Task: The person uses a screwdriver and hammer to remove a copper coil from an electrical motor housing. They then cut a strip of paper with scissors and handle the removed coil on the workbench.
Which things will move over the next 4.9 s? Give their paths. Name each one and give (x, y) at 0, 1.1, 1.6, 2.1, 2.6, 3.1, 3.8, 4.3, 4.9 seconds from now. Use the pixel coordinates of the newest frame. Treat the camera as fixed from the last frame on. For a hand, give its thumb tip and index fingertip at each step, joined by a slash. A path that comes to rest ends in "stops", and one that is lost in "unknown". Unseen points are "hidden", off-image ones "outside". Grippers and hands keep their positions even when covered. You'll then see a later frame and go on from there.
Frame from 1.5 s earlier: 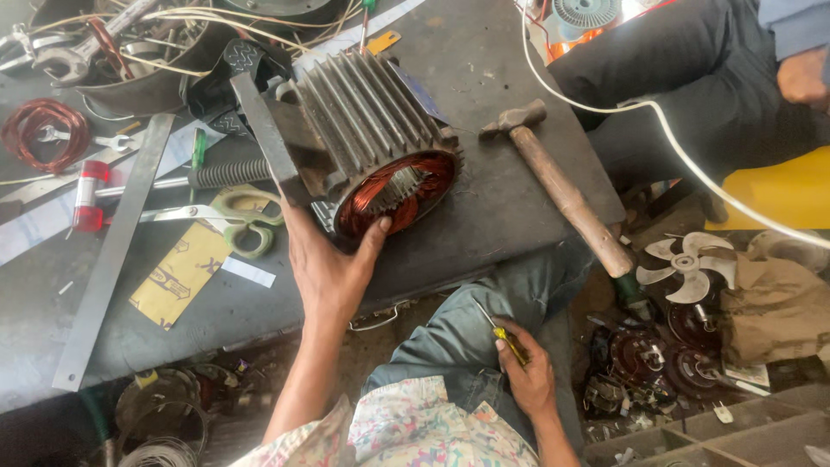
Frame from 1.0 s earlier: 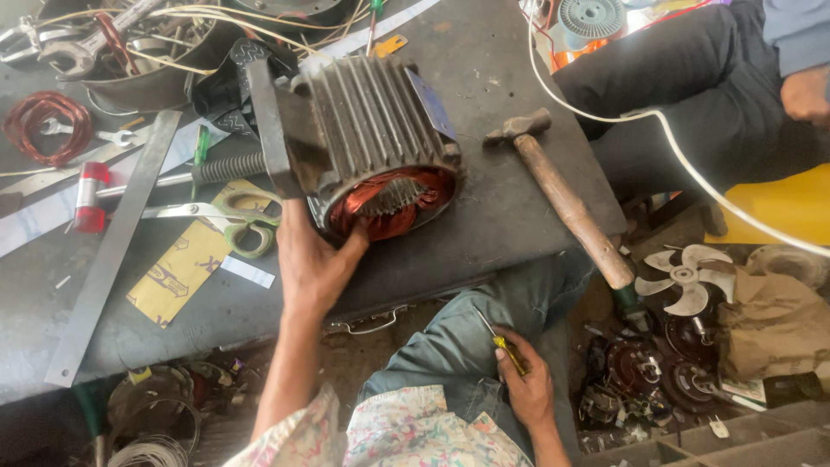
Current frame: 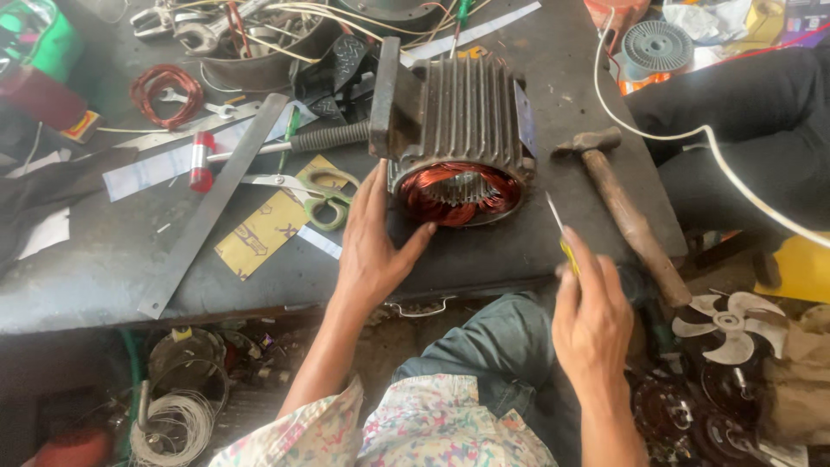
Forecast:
finned motor housing with copper coil: (454, 136) (450, 134) (456, 134) (460, 136) (425, 145) (424, 154) (407, 144) stops
yellow-handled screwdriver: (565, 244) (536, 177) (529, 168) stops
long steel ruler: (214, 205) (231, 186) (340, 144) (352, 73) (319, 22) (413, 25) (447, 250) (523, 323) (497, 302)
left hand: (429, 225)/(374, 157) (246, 270)/(230, 237) (381, 200)/(377, 199) (401, 135)/(371, 133) (374, 76)/(345, 29) (434, 65)/(411, 32) (495, 318)/(494, 322) (549, 379)/(531, 334) (540, 342)/(499, 272)
right hand: (569, 277)/(570, 237) (548, 198)/(565, 158) (551, 122)/(545, 87) (535, 103)/(523, 85) (495, 241)/(509, 186) (397, 329)/(423, 250) (474, 423)/(496, 289) (543, 421)/(541, 331) (533, 369)/(505, 281)

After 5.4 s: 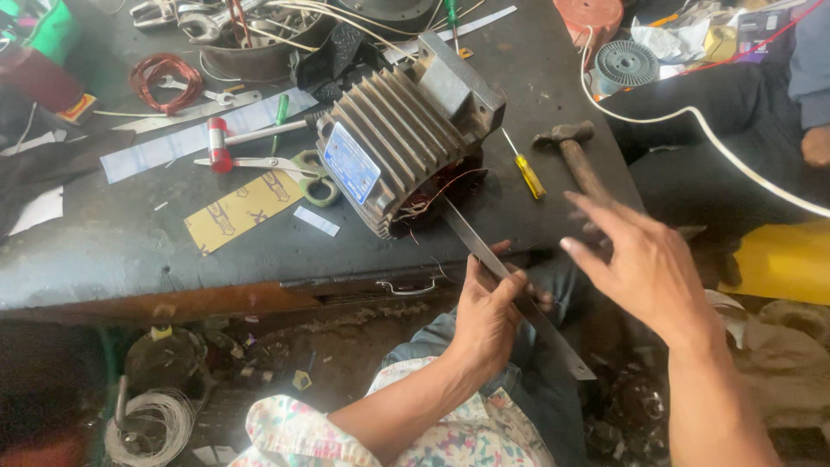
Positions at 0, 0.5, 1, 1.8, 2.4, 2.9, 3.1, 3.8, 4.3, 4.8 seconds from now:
long steel ruler: (512, 283) (508, 281) (506, 281) (510, 289) (516, 298) (511, 285) (510, 286) (512, 296) (510, 295) (527, 321)
wooden-handled hammer: (591, 184) (591, 187) (608, 210) (521, 258) (552, 260) (592, 251) (587, 249) (508, 230) (505, 223) (613, 198)
left hand: (522, 275)/(504, 245) (511, 247)/(515, 240) (508, 253)/(511, 237) (511, 255)/(511, 256) (523, 277)/(527, 265) (515, 259)/(518, 247) (511, 256)/(514, 247) (510, 259)/(514, 255) (512, 261)/(516, 254) (569, 368)/(571, 358)
right hand: (567, 244)/(571, 195) (584, 201)/(594, 152) (604, 226)/(607, 172) (550, 279)/(500, 229) (572, 288)/(534, 232) (601, 278)/(578, 223) (591, 272)/(572, 219) (523, 250)/(488, 204) (517, 251)/(482, 199) (611, 216)/(614, 173)

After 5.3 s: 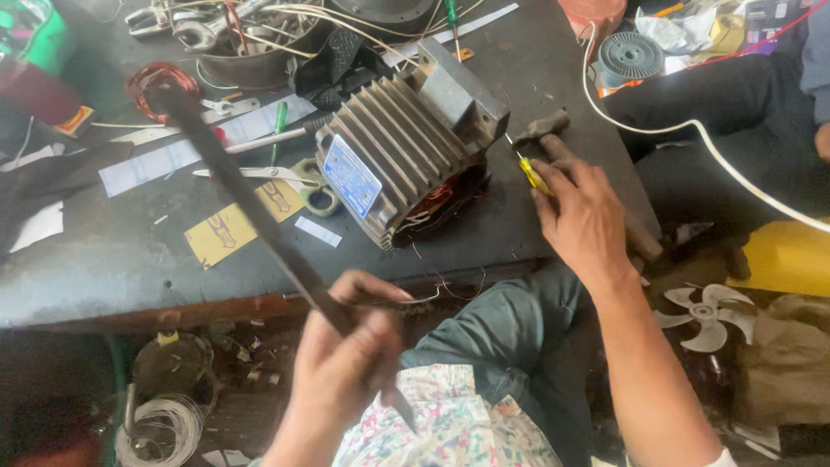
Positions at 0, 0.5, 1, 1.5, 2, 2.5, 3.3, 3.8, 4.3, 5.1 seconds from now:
finned motor housing with copper coil: (409, 145) (409, 145) (409, 145) (423, 152) (418, 172) (413, 174) (435, 156) (426, 156) (429, 149) (437, 143)
yellow-handled screwdriver: (525, 165) (572, 203) (465, 202) (466, 203) hidden hidden (487, 174) stops
long steel ruler: (288, 257) (248, 142) (292, 130) (365, 79) stops
left hand: (386, 318)/(401, 294) (262, 153)/(232, 125) (298, 155)/(269, 131) (359, 98)/(355, 77) (371, 131)/(381, 132) (363, 122)/(389, 126) (397, 104)/(439, 41) (445, 147)/(436, 35) (447, 136)/(448, 31) (446, 126)/(452, 33)
right hand: (539, 194)/(539, 161) (572, 224)/(581, 205) (459, 232)/(462, 206) (461, 240)/(468, 213) (461, 240)/(462, 213) (456, 241)/(446, 219) (502, 213)/(531, 172) (480, 199)/(498, 162) (480, 198)/(513, 148) (465, 245)/(528, 174)

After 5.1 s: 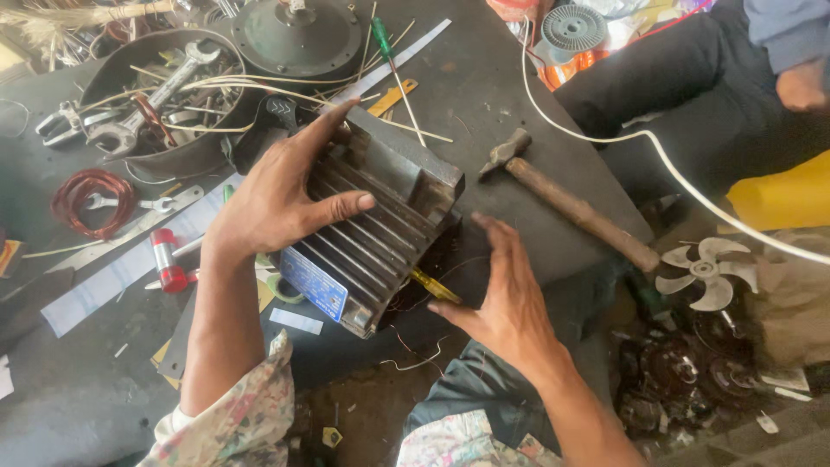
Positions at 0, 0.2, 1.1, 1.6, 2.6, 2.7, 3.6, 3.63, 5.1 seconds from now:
finned motor housing with copper coil: (370, 221) (369, 225) (369, 226) (367, 230) (315, 283) (318, 283) (331, 281) (330, 281) (319, 286)
yellow-handled screwdriver: (427, 282) (427, 282) (427, 282) (419, 302) (400, 322) (398, 321) (378, 343) (377, 343) (380, 354)
left hand: (371, 206)/(350, 95) (374, 210)/(349, 96) (368, 220)/(344, 99) (413, 156)/(349, 83) (287, 359)/(147, 243) (290, 352)/(145, 237) (311, 347)/(159, 232) (310, 346)/(160, 232) (302, 372)/(157, 246)
right hand: (435, 308)/(482, 218) (445, 318)/(463, 209) (446, 312)/(460, 218) (441, 314)/(447, 274) (410, 324)/(396, 296) (410, 322)/(400, 295) (404, 351)/(387, 319) (403, 350)/(388, 322) (403, 365)/(400, 336)

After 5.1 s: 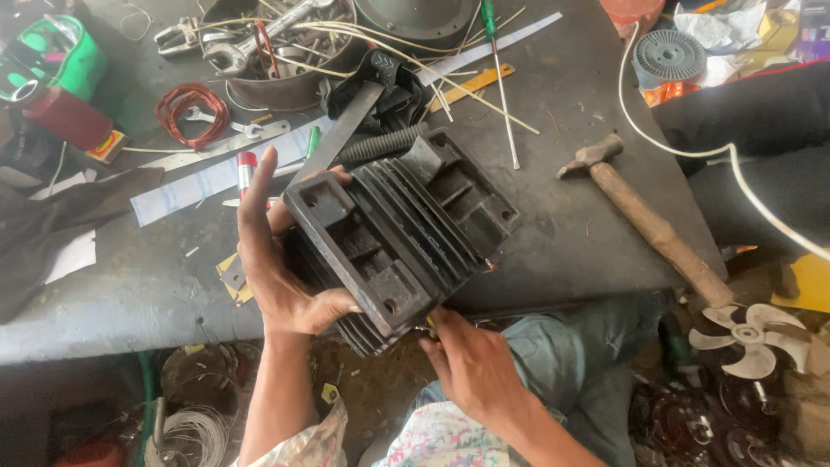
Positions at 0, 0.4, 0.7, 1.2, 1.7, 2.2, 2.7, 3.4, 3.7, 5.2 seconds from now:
finned motor housing with copper coil: (397, 240) (384, 233) (392, 232) (400, 238) (413, 241) (422, 233) (299, 224) (276, 203) (290, 189) (312, 206)
yellow-handled screwdriver: (432, 319) hidden hidden hidden hidden hidden (374, 259) (373, 263) (375, 263) (380, 269)
left hand: (367, 311)/(265, 162) (358, 304)/(257, 150) (372, 285)/(261, 131) (382, 289)/(274, 135) (392, 291)/(285, 137) (442, 309)/(405, 182) (240, 289)/(211, 185) (242, 273)/(214, 176) (257, 262)/(231, 170) (311, 279)/(263, 164)
right hand: (429, 341)/(434, 313) (429, 339)/(431, 318) (430, 337)/(429, 311) (429, 337)/(432, 310) (431, 327)/(432, 300) (424, 320)/(415, 301) (401, 293)/(378, 256) (383, 284)/(391, 272) (389, 282)/(394, 268) (404, 303)/(393, 274)

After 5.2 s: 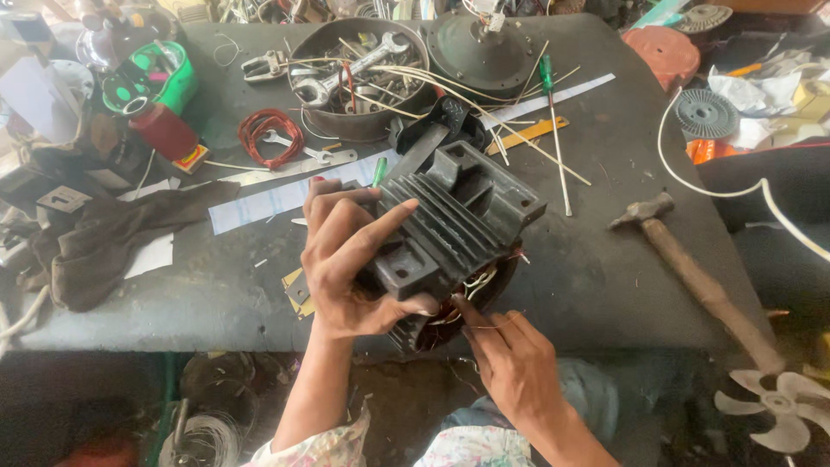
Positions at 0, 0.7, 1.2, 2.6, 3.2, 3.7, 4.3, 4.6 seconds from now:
finned motor housing with copper coil: (447, 240) (507, 271) (518, 267) (529, 258) (541, 253) (485, 243) (494, 249) (486, 243)
yellow-handled screwdriver: (456, 297) (511, 351) (536, 312) hidden hidden (519, 330) (479, 322) (467, 291)
left hand: (442, 304)/(406, 199) (536, 334)/(521, 224) (576, 287)/(561, 186) (627, 268)/(603, 195) (544, 332)/(524, 227) (460, 331)/(423, 224) (486, 335)/(438, 230) (485, 337)/(432, 231)
right hand: (476, 332)/(469, 304) (529, 379)/(527, 350) (546, 345)/(546, 311) (530, 328)/(525, 297) (518, 328)/(513, 303) (531, 365)/(530, 324) (489, 349)/(490, 311) (484, 331)/(477, 288)

